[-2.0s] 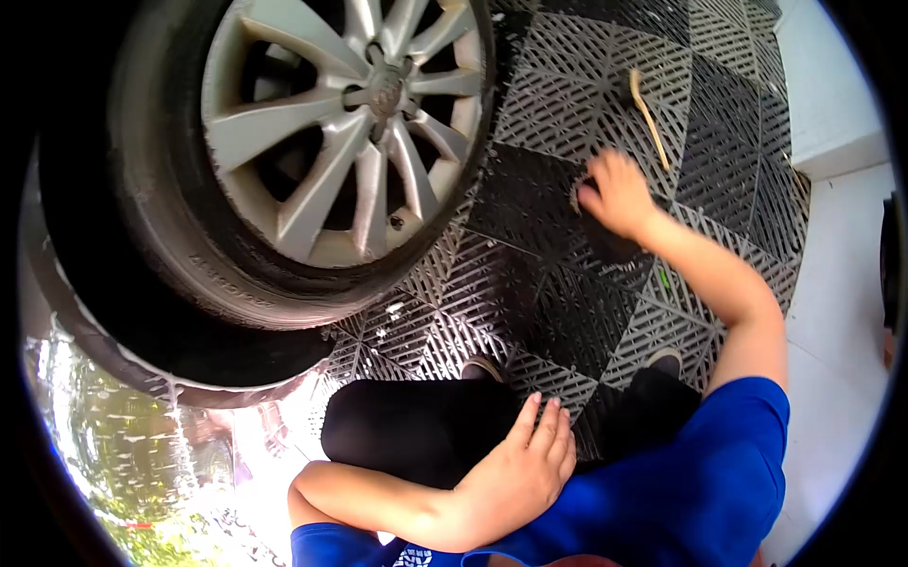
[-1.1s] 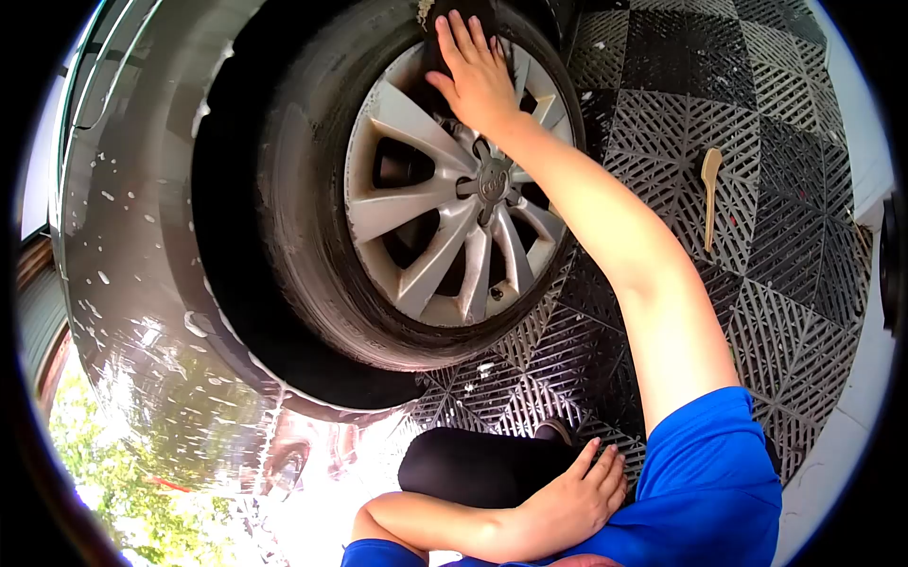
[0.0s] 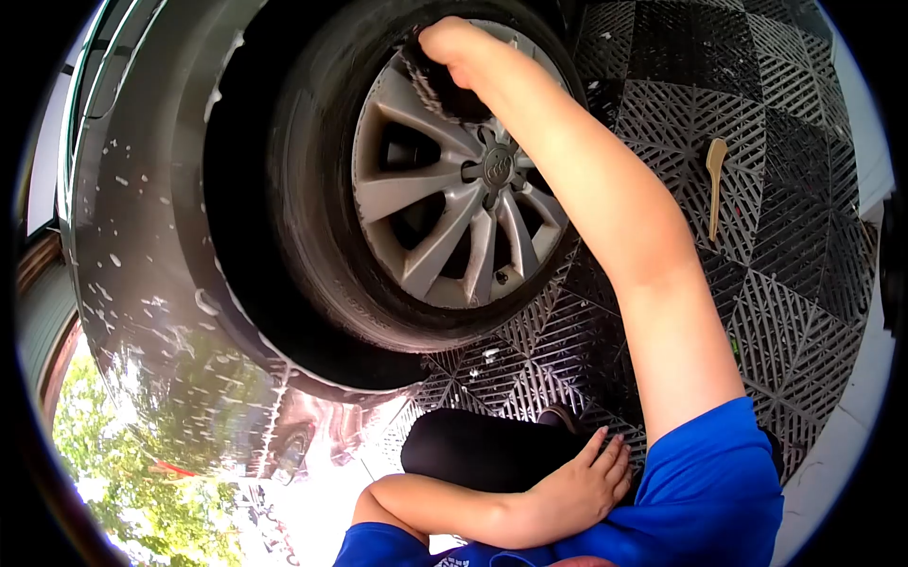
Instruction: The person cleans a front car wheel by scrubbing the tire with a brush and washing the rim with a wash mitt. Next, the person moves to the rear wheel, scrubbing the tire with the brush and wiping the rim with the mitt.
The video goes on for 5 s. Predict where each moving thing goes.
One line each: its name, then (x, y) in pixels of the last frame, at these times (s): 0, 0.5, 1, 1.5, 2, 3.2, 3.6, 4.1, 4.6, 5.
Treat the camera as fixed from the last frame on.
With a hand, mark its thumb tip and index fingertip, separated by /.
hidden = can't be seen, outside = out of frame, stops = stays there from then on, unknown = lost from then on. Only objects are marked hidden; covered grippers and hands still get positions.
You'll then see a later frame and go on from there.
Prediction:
black and gray shaggy wash mitt: (443, 82) (434, 89) (418, 110) (420, 108) (416, 116) (407, 146) (424, 187) (465, 172) (421, 254) (404, 260)
left hand: (607, 497)/(632, 464) (610, 502)/(634, 470) (612, 498)/(631, 466) (605, 490)/(624, 462) (611, 485)/(616, 455) (600, 500)/(604, 474) (605, 486)/(623, 453) (604, 487)/(623, 453) (602, 495)/(621, 459) (595, 511)/(611, 479)
right hand: (405, 51)/(396, 62) (400, 99)/(414, 87) (399, 120)/(415, 79) (411, 135)/(412, 95) (431, 138)/(406, 129) (363, 167)/(378, 166) (405, 194)/(417, 173) (470, 190)/(461, 163) (440, 260)/(430, 242) (397, 281)/(384, 248)

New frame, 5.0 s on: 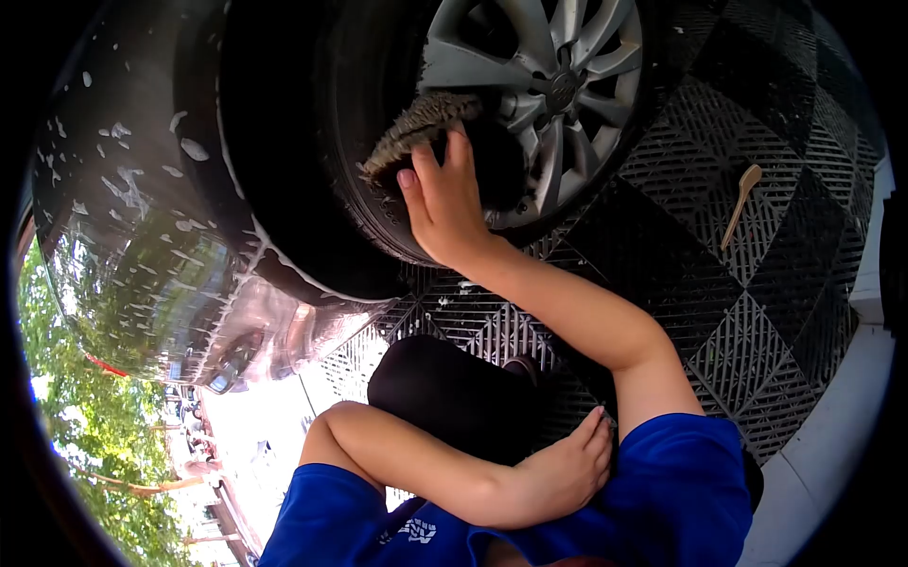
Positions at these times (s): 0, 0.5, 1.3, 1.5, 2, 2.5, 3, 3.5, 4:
black and gray shaggy wash mitt: (447, 149) (447, 137) (479, 163) (515, 136) (512, 145) (505, 150) (497, 188) (486, 195) (498, 187)
right hand: (429, 172)/(428, 128) (418, 152)/(414, 140) (435, 195)/(454, 148) (478, 152)/(499, 108) (461, 154)/(499, 110) (501, 131)/(487, 134) (504, 205)/(501, 191) (449, 189)/(456, 177) (480, 218)/(483, 192)

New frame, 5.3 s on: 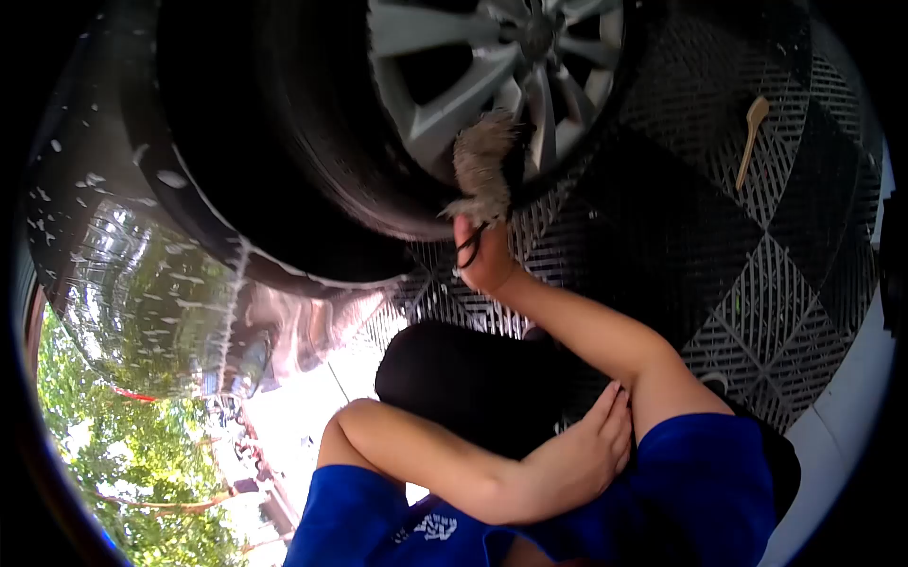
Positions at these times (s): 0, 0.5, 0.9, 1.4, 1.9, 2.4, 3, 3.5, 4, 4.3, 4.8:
black and gray shaggy wash mitt: (485, 167) (437, 90) (419, 94) (454, 111) (498, 102) (520, 121) (509, 128) (565, 117) (554, 145) (539, 158) (530, 192)
left hand: (602, 467)/(626, 433) (587, 465)/(615, 421) (587, 473)/(617, 433) (599, 479)/(628, 440) (602, 474)/(631, 437) (607, 471)/(633, 434) (606, 460)/(631, 424) (609, 459)/(634, 419) (608, 456)/(636, 419) (605, 448)/(632, 408) (594, 454)/(622, 417)
right hand: (456, 216)/(451, 202) (394, 111)/(388, 107) (383, 113)/(393, 118) (434, 151)/(424, 128) (471, 128)/(480, 85) (506, 125)/(522, 109) (491, 136)/(490, 117) (540, 134)/(540, 121) (533, 167)/(522, 143) (535, 176)/(530, 151) (516, 208)/(523, 180)

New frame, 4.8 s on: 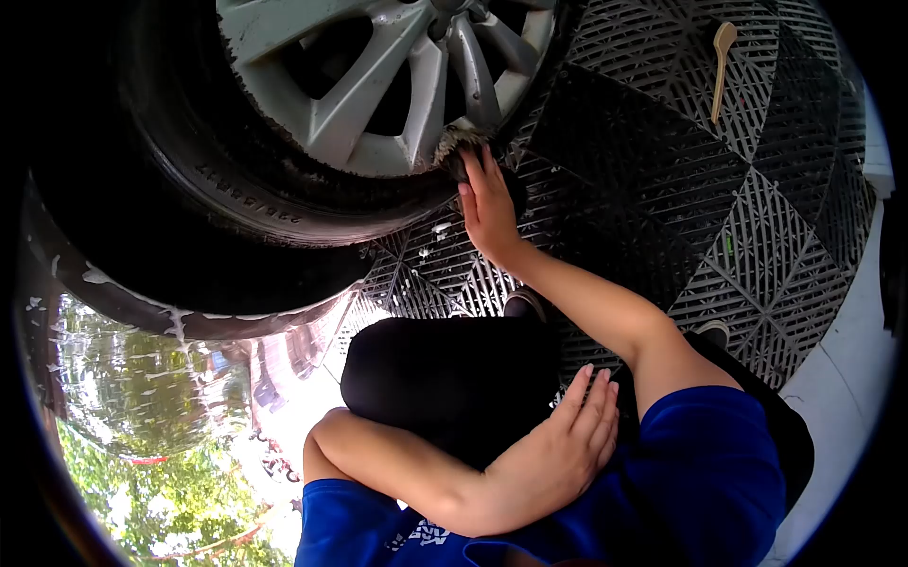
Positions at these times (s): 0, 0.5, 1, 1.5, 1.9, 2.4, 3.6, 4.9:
black and gray shaggy wash mitt: (475, 163) (459, 143) (478, 149) (504, 96) (510, 106) (503, 94) outside outside
left hand: (589, 455)/(615, 410) (592, 447)/(616, 400) (608, 440)/(631, 390) (603, 435)/(626, 387) (598, 416)/(621, 368) (601, 415)/(623, 369) (616, 422)/(630, 377) (676, 359)/(677, 325)
right hand: (463, 184)/(465, 150) (433, 162)/(455, 129) (472, 180)/(474, 158) (502, 114)/(499, 98) (499, 124)/(499, 90) (493, 105)/(492, 83) (433, 3)/outside unknown

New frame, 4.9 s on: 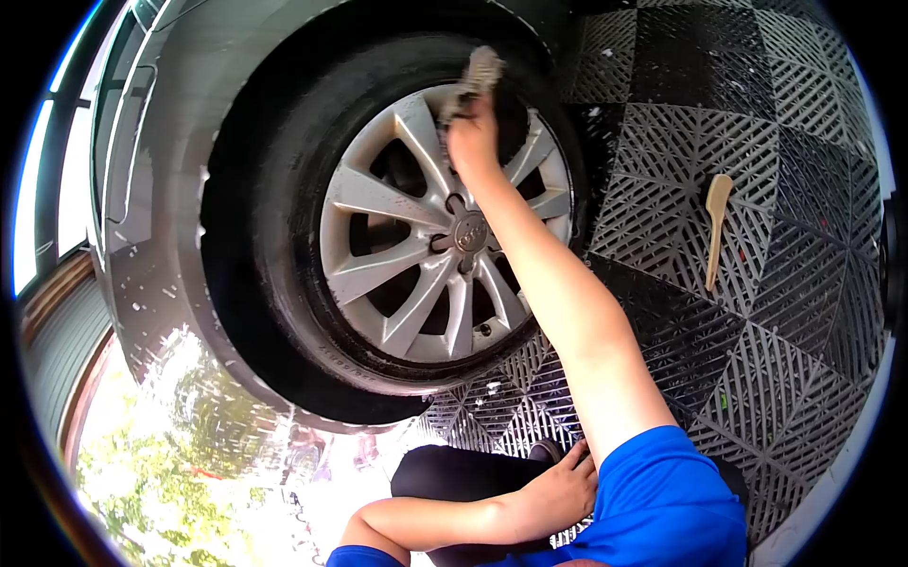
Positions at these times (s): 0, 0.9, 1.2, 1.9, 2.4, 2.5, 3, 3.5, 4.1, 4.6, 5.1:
black and gray shaggy wash mitt: (482, 102) (412, 131) (439, 150) (444, 154) (482, 192) (478, 138) (501, 127) (520, 140) (517, 178) (508, 227) (488, 224)
left hand: (591, 502)/(604, 478) (560, 522)/(575, 497) (558, 529)/(574, 506) (545, 520)/(560, 498) (552, 522)/(568, 494) (551, 527)/(568, 498) (566, 528)/(581, 492) (562, 520)/(580, 491) (553, 510)/(571, 484) (551, 524)/(573, 492) (546, 518)/(568, 489)
right hand: (461, 100)/(485, 72) (372, 133)/(402, 102) (419, 134)/(439, 107) (425, 145)/(431, 136) (457, 209)/(464, 172) (458, 163)/(470, 129) (478, 156)/(488, 126) (506, 160)/(502, 133) (508, 191)/(508, 176) (478, 245)/(481, 209) (459, 230)/(473, 193)

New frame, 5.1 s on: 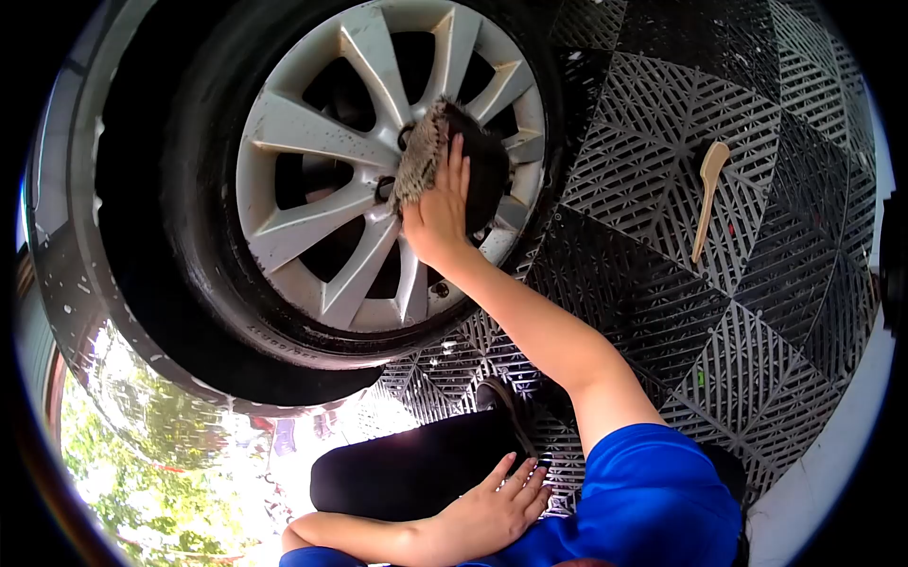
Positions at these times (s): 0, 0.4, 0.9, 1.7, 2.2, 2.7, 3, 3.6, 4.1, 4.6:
black and gray shaggy wash mitt: (451, 167) (526, 114) (529, 123) (494, 163) (506, 153) (530, 187) (527, 197) (536, 209) (483, 202) (486, 191)
right hand: (414, 175)/(434, 129) (505, 129)/(516, 107) (512, 140)/(517, 141) (464, 175)/(479, 157) (496, 177)/(504, 152) (525, 210)/(523, 196) (516, 217)/(511, 191) (506, 230)/(513, 215) (481, 158)/(474, 161) (470, 205)/(483, 193)

